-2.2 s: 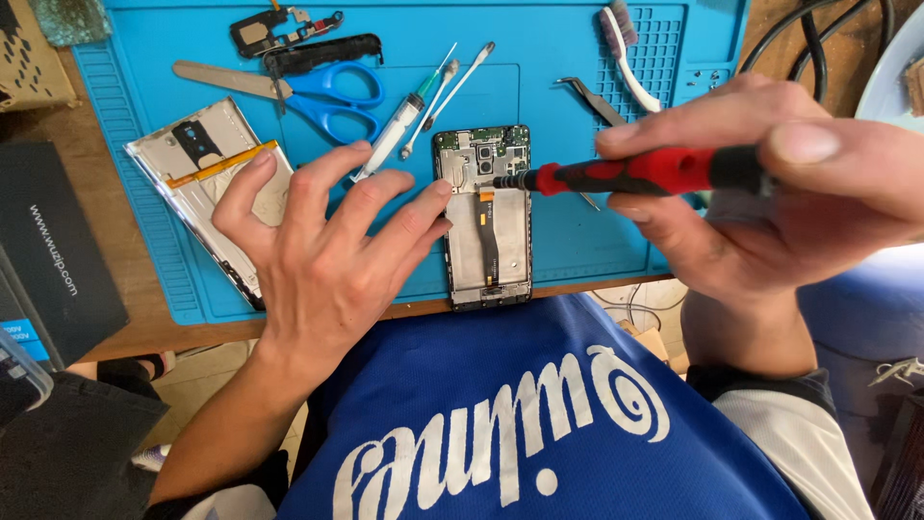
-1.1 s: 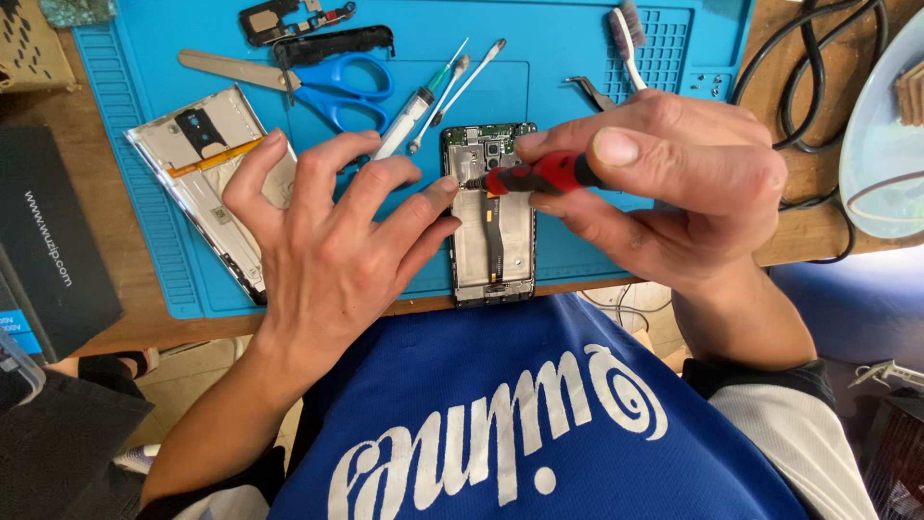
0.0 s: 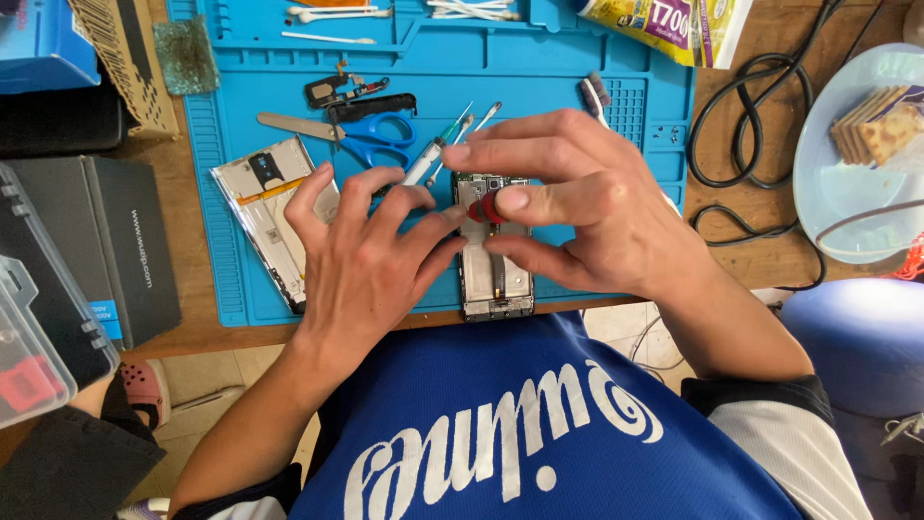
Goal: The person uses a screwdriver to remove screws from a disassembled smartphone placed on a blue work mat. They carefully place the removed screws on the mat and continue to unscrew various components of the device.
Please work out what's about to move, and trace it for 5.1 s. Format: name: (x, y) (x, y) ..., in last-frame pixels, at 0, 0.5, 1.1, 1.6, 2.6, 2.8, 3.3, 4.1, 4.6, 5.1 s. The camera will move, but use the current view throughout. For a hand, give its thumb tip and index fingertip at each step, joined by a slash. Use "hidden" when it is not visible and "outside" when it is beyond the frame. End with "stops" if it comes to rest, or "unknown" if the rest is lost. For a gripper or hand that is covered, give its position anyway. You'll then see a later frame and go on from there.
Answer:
red and black screwdriver: (488, 208) (491, 219) (508, 195) (507, 208) (486, 206) (507, 207) (503, 212) (514, 200) (494, 205) (497, 206)
left hand: (464, 223)/(451, 215) (466, 225)/(449, 218) (532, 199)/(485, 197) (537, 214)/(471, 199) (483, 209)/(473, 199) (521, 225)/(492, 192) (508, 228)/(513, 188) (518, 215)/(504, 192) (493, 214)/(483, 191) (521, 211)/(486, 202)
right hand: (488, 244)/(492, 199) (487, 243)/(494, 222) (544, 227)/(524, 196) (528, 224)/(526, 212) (501, 218)/(502, 205) (503, 227)/(530, 197) (500, 229)/(527, 210) (505, 222)/(543, 193) (502, 215)/(510, 202) (493, 225)/(514, 201)

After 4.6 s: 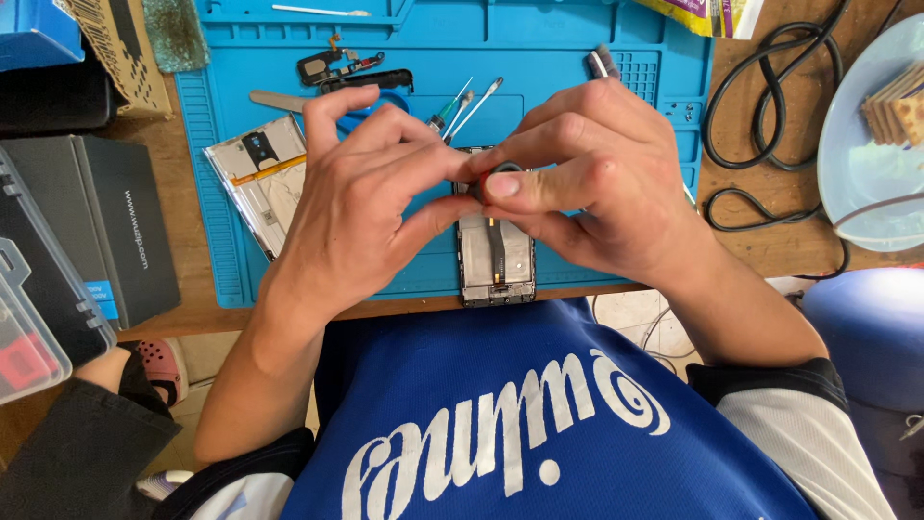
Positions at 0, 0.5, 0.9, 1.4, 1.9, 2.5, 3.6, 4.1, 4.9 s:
red and black screwdriver: (487, 186) (489, 187) (482, 190) (473, 194) (508, 185) (615, 150) (779, 181) (804, 187) (789, 162)
left hand: (487, 195)/(478, 171) (516, 192)/(480, 183) (463, 191)/(471, 155) (451, 180)/(433, 205) (464, 210)/(443, 204) (464, 205)/(449, 198) (486, 204)/(519, 178) (510, 189)/(540, 182) (596, 228)/(600, 232)
right hand: (493, 196)/(500, 182) (483, 207)/(505, 182) (499, 180)/(534, 203) (492, 162)/(542, 169) (457, 186)/(580, 175) (587, 181)/(644, 107) (816, 205)/(866, 207) (824, 205)/(888, 207) (802, 178)/(842, 188)

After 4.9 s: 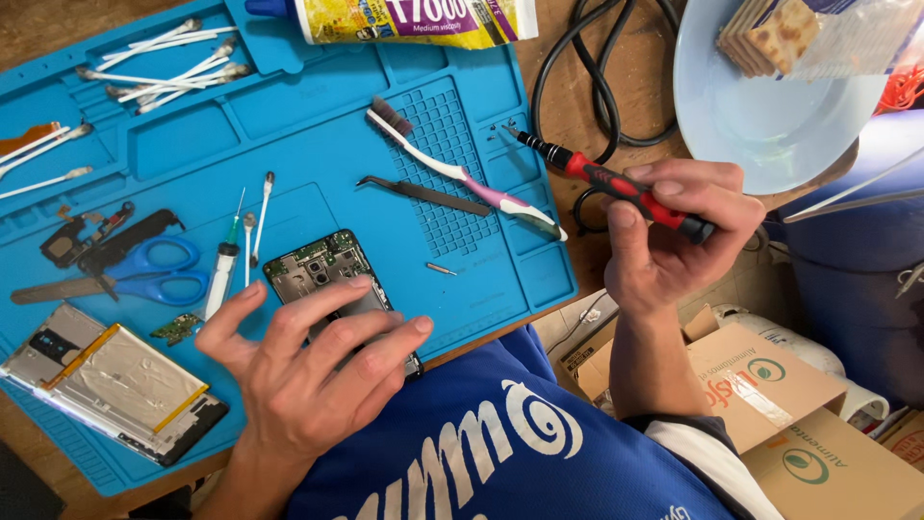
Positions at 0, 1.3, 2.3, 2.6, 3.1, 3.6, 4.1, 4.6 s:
red and black screwdriver: (609, 182) (594, 249) (601, 177) stops
left hand: (415, 333)/(427, 328) (398, 325)/(388, 292) (400, 313)/(404, 307) (399, 313)/(405, 307) (405, 310)/(408, 305) stops
right hand: (626, 202)/(672, 199) (651, 262)/(686, 225) (623, 193)/(667, 183) (626, 191)/(670, 183) (615, 195)/(661, 184) (621, 186)/(668, 173) (619, 184)/(665, 174) (629, 185)/(670, 174)

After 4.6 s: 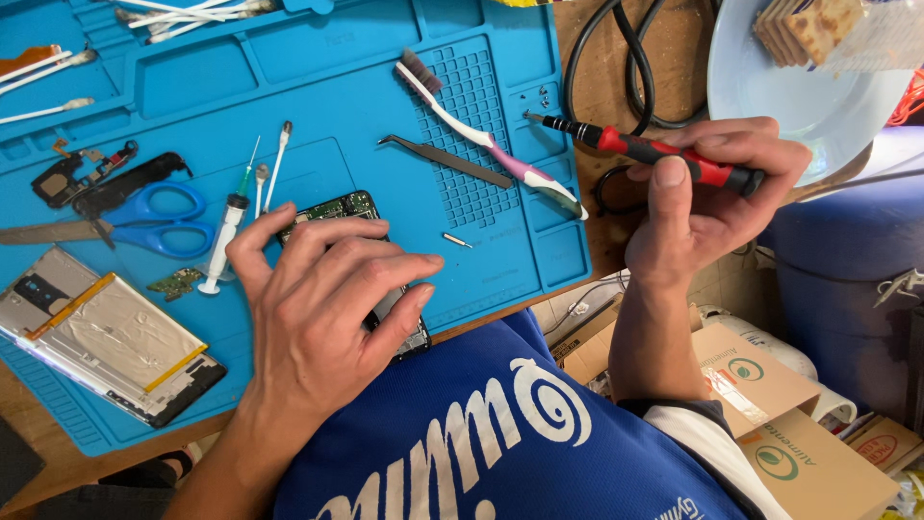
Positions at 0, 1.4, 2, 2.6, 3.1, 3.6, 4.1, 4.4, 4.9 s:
red and black screwdriver: (644, 150) (647, 145) (647, 149) (652, 135) (607, 210) (576, 247) (599, 264) (569, 307) (482, 365)
tiny screw: hidden hidden (525, 118) (519, 129) (460, 251) (429, 298) (397, 318) (378, 329) (347, 348)
left hand: (432, 277)/(430, 270) (435, 276)/(433, 268) (435, 275)/(433, 266) (436, 275)/(434, 265) (449, 293)/(443, 257) (433, 305)/(428, 292) (230, 358)/(273, 363) (240, 372)/(249, 357) (294, 385)/(306, 354)
right hand: (676, 159)/(715, 152) (678, 154)/(721, 147) (681, 152)/(718, 148) (704, 126)/(721, 124) (670, 187)/(672, 173) (631, 230)/(641, 201) (666, 262)/(673, 226) (644, 317)/(655, 268) (520, 398)/(579, 346)

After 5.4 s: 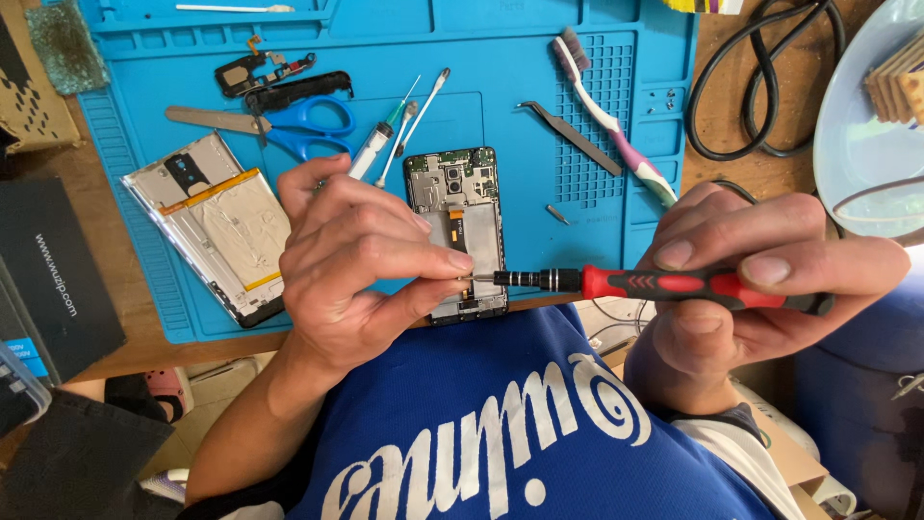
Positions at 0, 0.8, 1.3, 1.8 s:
red and black screwdriver: (653, 286) (655, 287) (671, 251) (639, 196)
tiny screw: (469, 277) (480, 268) (501, 224) (504, 178)
left hand: (457, 275)/(458, 266) (475, 250)/(471, 257) (488, 238)/(467, 213) (471, 225)/(473, 211)
right hand: (691, 303)/(764, 277) (680, 318)/(752, 269) (701, 278)/(769, 235) (645, 230)/(775, 190)

